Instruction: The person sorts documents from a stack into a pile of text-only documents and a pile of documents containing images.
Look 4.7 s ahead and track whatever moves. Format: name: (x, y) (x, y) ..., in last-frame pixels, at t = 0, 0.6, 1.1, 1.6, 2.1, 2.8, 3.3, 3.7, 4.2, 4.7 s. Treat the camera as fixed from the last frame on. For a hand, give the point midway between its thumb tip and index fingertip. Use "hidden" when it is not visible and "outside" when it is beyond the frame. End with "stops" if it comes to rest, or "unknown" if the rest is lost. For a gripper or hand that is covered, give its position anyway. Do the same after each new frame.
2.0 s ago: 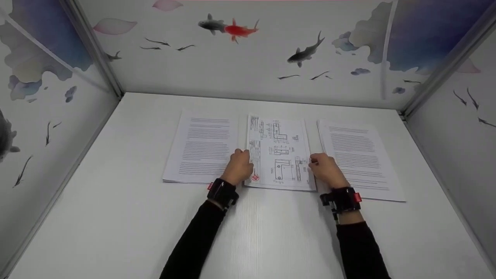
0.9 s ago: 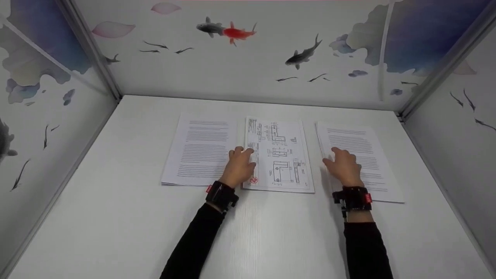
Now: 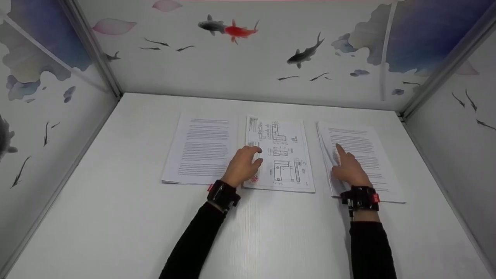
printed text sheets: (359, 160) (360, 159) (361, 159) (363, 159) (362, 154) (316, 139) (283, 146) (277, 134) (263, 133) (258, 139)
left hand: (265, 156) (266, 154) (264, 154) (261, 151) (273, 153) (282, 148) (273, 143) (261, 137) (247, 131) (239, 128)
right hand: (340, 158) (335, 157) (342, 152) (343, 153) (344, 153) (306, 151) (279, 156) (268, 158) (290, 149) (300, 149)

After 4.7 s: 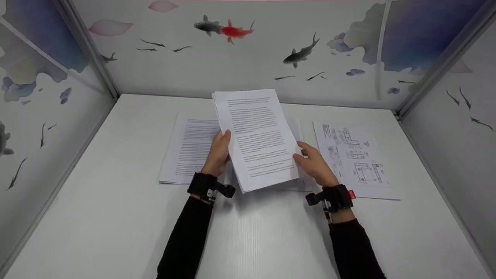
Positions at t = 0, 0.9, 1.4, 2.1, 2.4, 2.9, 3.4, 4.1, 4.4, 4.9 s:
printed text sheets: (255, 139) (241, 124) (214, 127) (203, 145) stops
left hand: (236, 128) (219, 136) (191, 141) (174, 149) (174, 154) (180, 158) (185, 153) (210, 143) (227, 145) (237, 148)
right hand: (297, 148) (277, 139) (245, 142) (235, 157) (230, 159) (229, 157) (233, 155) (298, 148) (328, 160) (330, 159)

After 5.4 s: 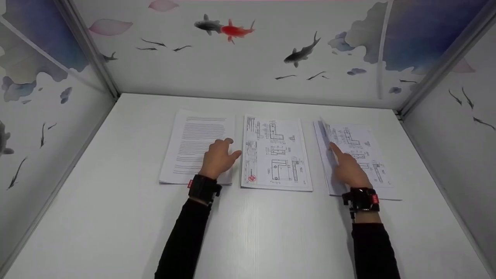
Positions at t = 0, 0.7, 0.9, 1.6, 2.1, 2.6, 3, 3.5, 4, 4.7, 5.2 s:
technical drawing sheets: (357, 157) (359, 157) (360, 157) (360, 156) (360, 156) (364, 158) (363, 159) (362, 161) (359, 155) (320, 138) (284, 138)
left hand: (241, 147) (240, 145) (239, 145) (240, 146) (243, 148) (243, 149) (242, 150) (249, 150) (265, 156) (288, 152) (276, 138)
right hand: (335, 157) (333, 162) (329, 167) (343, 154) (343, 159) (338, 165) (339, 165) (340, 158) (340, 154) (321, 147) (287, 155)

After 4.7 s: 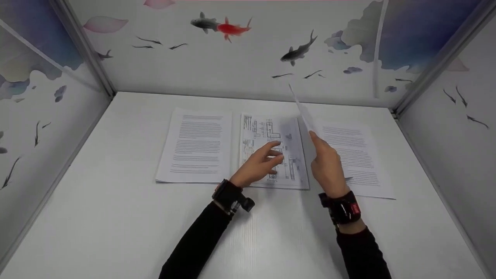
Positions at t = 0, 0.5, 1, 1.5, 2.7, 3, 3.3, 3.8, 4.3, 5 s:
technical drawing sheets: (316, 136) (281, 136) (271, 127) (271, 134) (275, 147) (274, 150) stops
left hand: (285, 150) (273, 136) (256, 133) (247, 131) (253, 151) (252, 149) (254, 154) (257, 156) (255, 151) (259, 152)
right hand: (318, 145) (284, 153) (261, 153) (304, 139) (302, 149) (303, 149) (304, 150) (305, 151) (330, 148) (331, 160)

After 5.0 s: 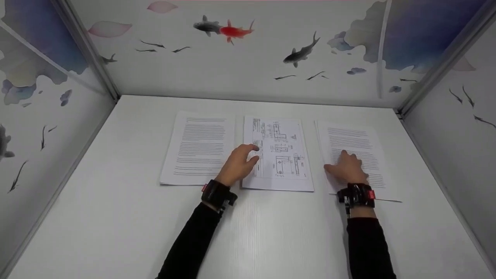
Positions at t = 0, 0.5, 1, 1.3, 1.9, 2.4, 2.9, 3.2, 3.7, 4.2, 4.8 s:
single printed text sheet: (357, 158) (357, 158) (360, 158) (364, 157) (360, 155) (342, 137) (304, 126) (276, 130) (262, 121) (250, 115) (237, 120)
left hand: (262, 154) (265, 155) (266, 156) (267, 156) (267, 158) (268, 157) (273, 147) (267, 136) (252, 135) (244, 128) (229, 126)
right hand: (335, 162) (335, 163) (342, 153) (346, 149) (344, 155) (331, 142) (298, 143) (274, 148) (260, 147) (261, 149) (264, 153)

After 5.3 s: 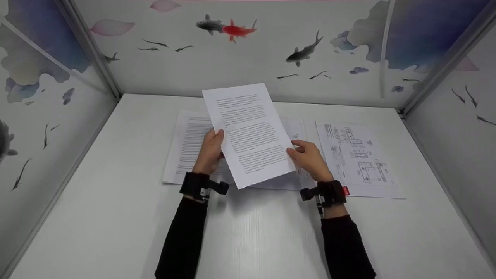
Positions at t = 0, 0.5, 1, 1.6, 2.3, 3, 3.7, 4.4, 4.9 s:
single printed text sheet: (247, 133) (253, 127) (234, 133) (205, 146) stops
left hand: (230, 127) (236, 141) (206, 150) (176, 153) (173, 153) (179, 151) (191, 142) (233, 144) (245, 146)
right hand: (291, 146) (293, 142) (265, 148) (236, 157) (235, 171) (236, 170) (262, 151) (327, 152) (341, 154)

